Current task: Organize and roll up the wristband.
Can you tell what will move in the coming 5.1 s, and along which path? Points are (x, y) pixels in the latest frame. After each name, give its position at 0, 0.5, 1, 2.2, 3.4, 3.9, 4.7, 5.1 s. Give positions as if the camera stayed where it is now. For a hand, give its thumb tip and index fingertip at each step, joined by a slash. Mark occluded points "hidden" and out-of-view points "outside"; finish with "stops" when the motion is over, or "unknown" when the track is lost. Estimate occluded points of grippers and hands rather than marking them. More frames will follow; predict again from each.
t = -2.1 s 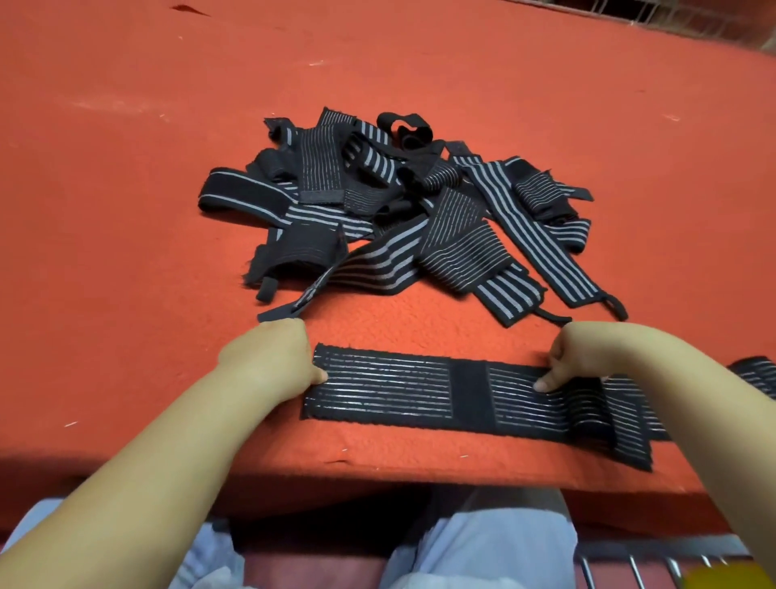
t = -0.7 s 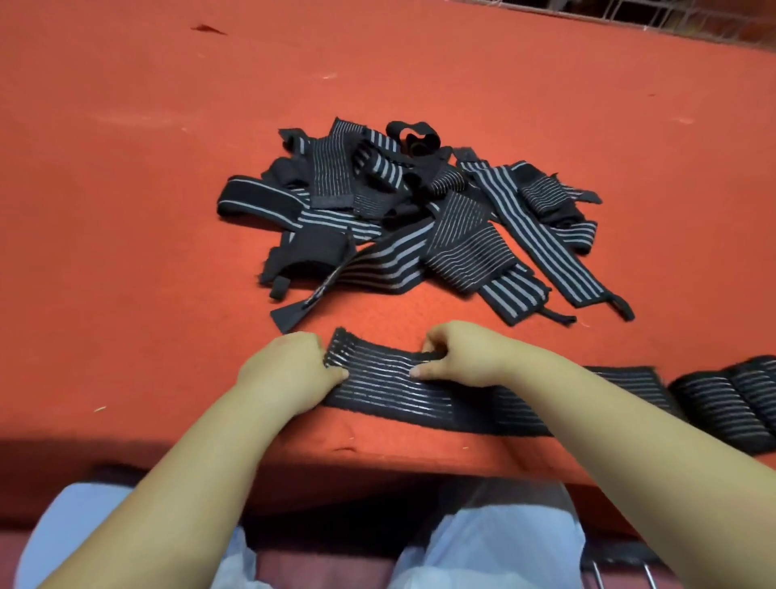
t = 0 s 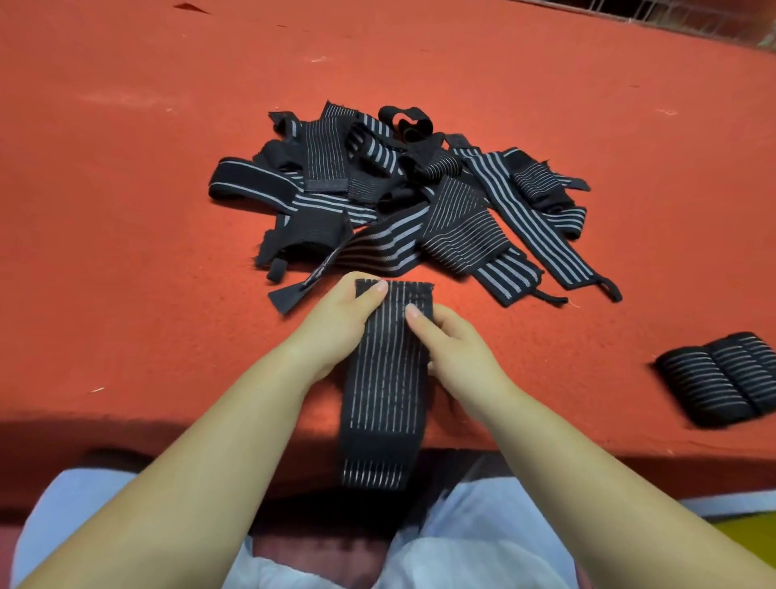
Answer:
black pinstriped wristband with velcro patch: (388, 383) (393, 396) (395, 390) (405, 379) (433, 375) (436, 371) (443, 373) (445, 355)
left hand: (383, 280)/(392, 286) (387, 329)/(390, 317) (392, 327)/(394, 312) (396, 341)/(404, 312) (452, 340)/(460, 307) (458, 339)/(462, 310) (486, 336)/(460, 292) (467, 300)/(451, 296)
right hand: (402, 310)/(393, 315) (417, 309)/(403, 325) (416, 334)/(413, 312) (420, 331)/(419, 313) (452, 284)/(421, 326) (456, 284)/(424, 332) (457, 279)/(434, 343) (457, 303)/(459, 281)

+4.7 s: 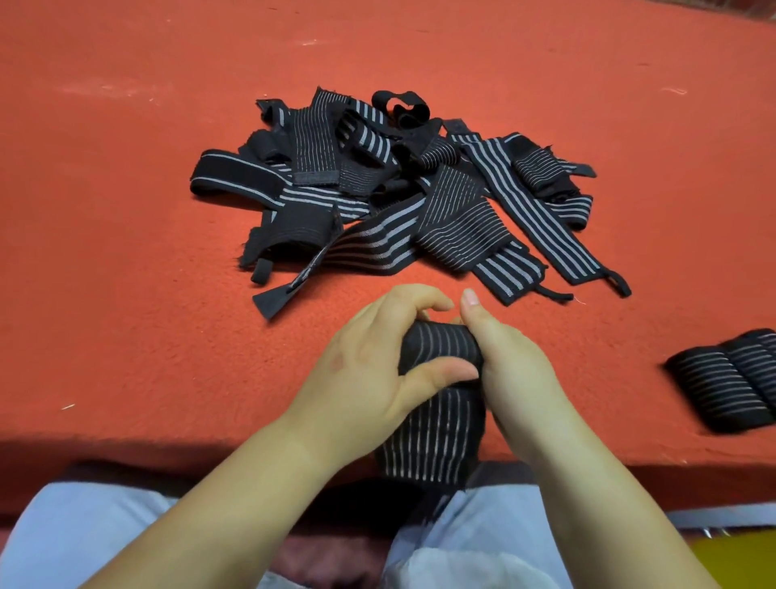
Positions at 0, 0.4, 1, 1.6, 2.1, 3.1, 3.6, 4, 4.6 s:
black pinstriped wristband with velcro patch: (436, 391) (438, 370) (440, 346) (446, 331) (443, 347) (475, 318) (632, 335) (654, 389) (657, 395)
left hand: (483, 355)/(454, 301) (462, 310)/(446, 303) (451, 299)/(449, 306) (463, 322)/(444, 301) (464, 330)/(448, 311) (505, 331)/(491, 317) (659, 330)/(655, 336) (692, 385)/(663, 391) (675, 389)/(640, 365)
right hand: (452, 284)/(428, 352) (451, 313)/(454, 287) (455, 321)/(451, 301) (458, 308)/(454, 315) (465, 306)/(449, 340) (487, 312)/(494, 319) (674, 329)/(682, 334) (701, 381)/(721, 384) (700, 364)/(716, 370)

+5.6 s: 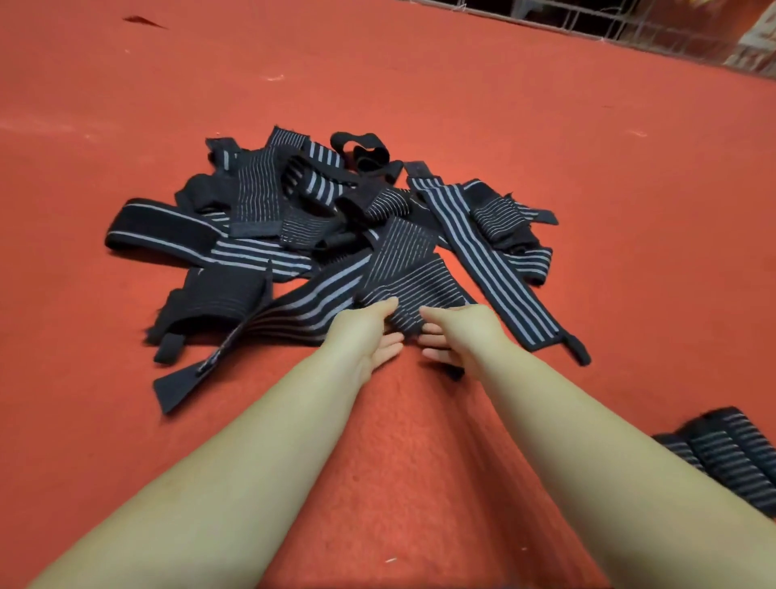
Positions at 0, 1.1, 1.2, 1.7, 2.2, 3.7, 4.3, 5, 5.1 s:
black pinstriped wristband with grey end tab: (412, 282) (478, 403) (460, 410) (365, 449) (358, 479) (409, 460) (406, 470) stops
black pinstriped wristband with velcro patch: (212, 301) (212, 301) (212, 301) (212, 301) (212, 301) (212, 301) (212, 301) (234, 295) (234, 291)
left hand: (398, 303)/(392, 309) (429, 433)/(448, 395) (401, 468)/(436, 388) (295, 370)/(298, 399) (211, 454)/(197, 465) (453, 494)/(461, 444) (362, 378)/(366, 354) (241, 316)/(209, 260) (231, 305)/(208, 266)
right hand: (417, 311)/(423, 316) (443, 257)/(432, 240) (440, 269)/(430, 255) (344, 502)/(343, 470) (386, 438)/(406, 404) (644, 482)/(650, 463) (495, 375)/(495, 359) (257, 280)/(264, 261) (251, 283)/(265, 263)

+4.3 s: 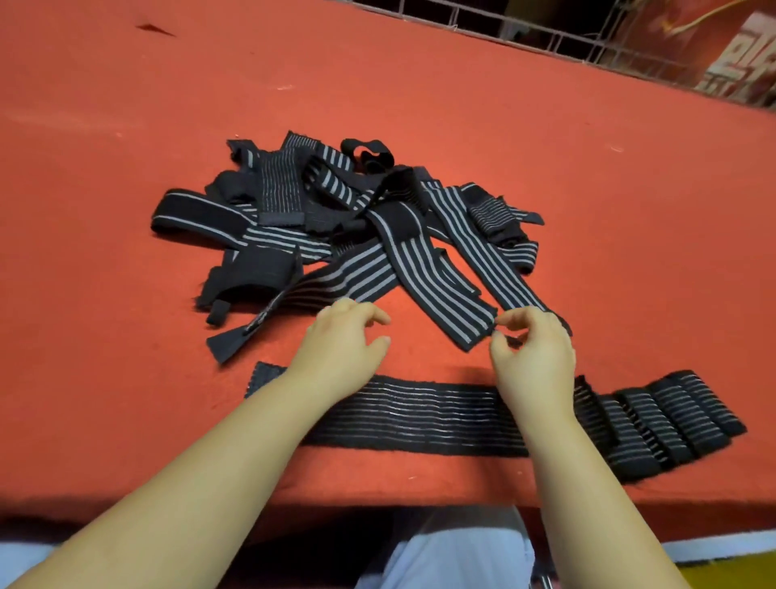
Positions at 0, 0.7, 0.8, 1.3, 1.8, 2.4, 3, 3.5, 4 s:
black pinstriped wristband with velcro patch: (252, 276) (274, 271) (273, 269) (261, 197) (422, 320) (479, 351) (402, 320) (381, 387) (374, 397)
left hand: (388, 336)/(390, 318) (279, 290)/(250, 243) (269, 281)/(248, 248) (247, 192)/(258, 169) (349, 313)/(358, 314) (498, 308)/(513, 327) (377, 281)/(413, 291) (262, 386)/(255, 412) (261, 398)/(247, 401)
right hand: (497, 335)/(497, 322) (295, 258)/(299, 243) (290, 261)/(299, 246) (302, 194)/(288, 193) (524, 320)/(518, 319) (494, 344)/(492, 315) (466, 307)/(429, 285) (392, 372)/(401, 365) (376, 384)/(399, 368)

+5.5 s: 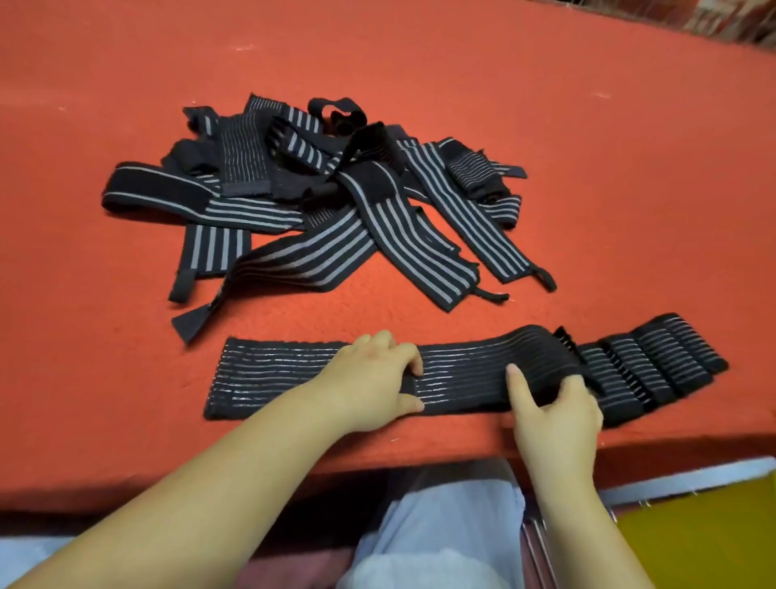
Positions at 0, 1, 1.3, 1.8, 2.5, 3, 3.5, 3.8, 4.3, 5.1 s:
black pinstriped wristband with grey end tab: hidden hidden (440, 451) (256, 472) (295, 360) (295, 357) (297, 367) (280, 374) (291, 375) (300, 364)
black pinstriped wristband with velcro patch: (406, 376) (414, 385) (386, 454) (272, 456) (300, 430) (305, 427) (304, 429) (298, 433) (300, 429) (312, 429)
left hand: (427, 398)/(423, 364) (239, 381)/(209, 402) (265, 363)/(235, 383) (265, 342)/(262, 348) (310, 360)/(306, 353) (295, 363)/(306, 342) (299, 373)/(297, 346) (295, 387)/(289, 352) (298, 366)/(302, 349) (292, 379)/(296, 364)
right hand: (509, 365)/(536, 391) (290, 364)/(317, 346) (305, 375)/(328, 382) (268, 402)/(275, 395) (306, 360)/(305, 362) (335, 334)/(308, 362) (321, 369)/(321, 335) (309, 368)/(307, 361) (309, 376)/(310, 358) (327, 356)/(320, 339)

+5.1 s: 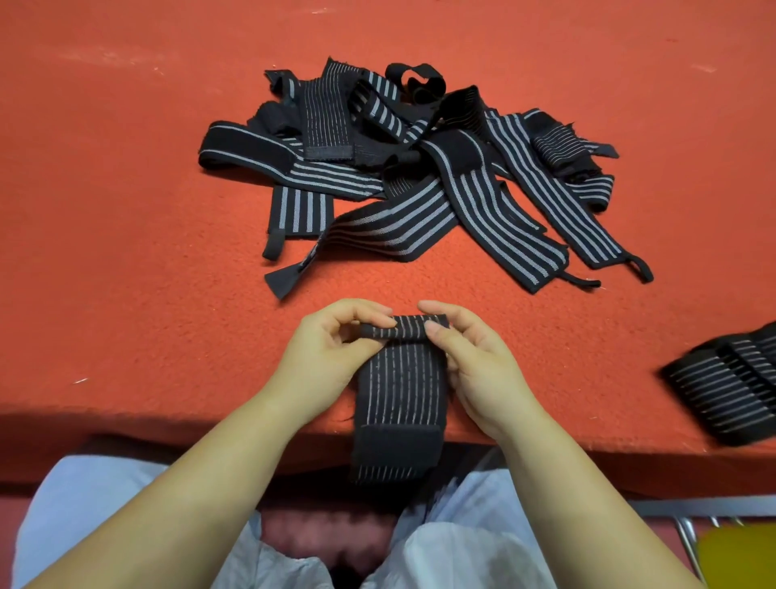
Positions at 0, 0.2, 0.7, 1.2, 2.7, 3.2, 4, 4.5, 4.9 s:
black pinstriped wristband with grey end tab: (404, 328) (408, 324) (404, 329) (396, 332) (408, 331) (419, 336) (446, 351) (436, 351) (442, 357)
black pinstriped wristband with velcro patch: (401, 395) (403, 390) (400, 386) (394, 391) (398, 393) (410, 382) (442, 367) (431, 366) (442, 357)
left hand: (381, 344)/(392, 329) (391, 337)/(389, 287) (385, 344)/(395, 311) (372, 346)/(388, 329) (405, 330)/(403, 298) (431, 330)/(426, 288) (460, 352)/(443, 320) (434, 278)/(438, 329) (466, 353)/(445, 324)
right hand: (419, 325)/(412, 307) (423, 336)/(421, 299) (419, 328)/(406, 316) (414, 319)/(398, 326) (413, 352)/(413, 310) (423, 296)/(415, 303) (471, 282)/(420, 322) (451, 335)/(445, 293) (451, 295)/(435, 346)

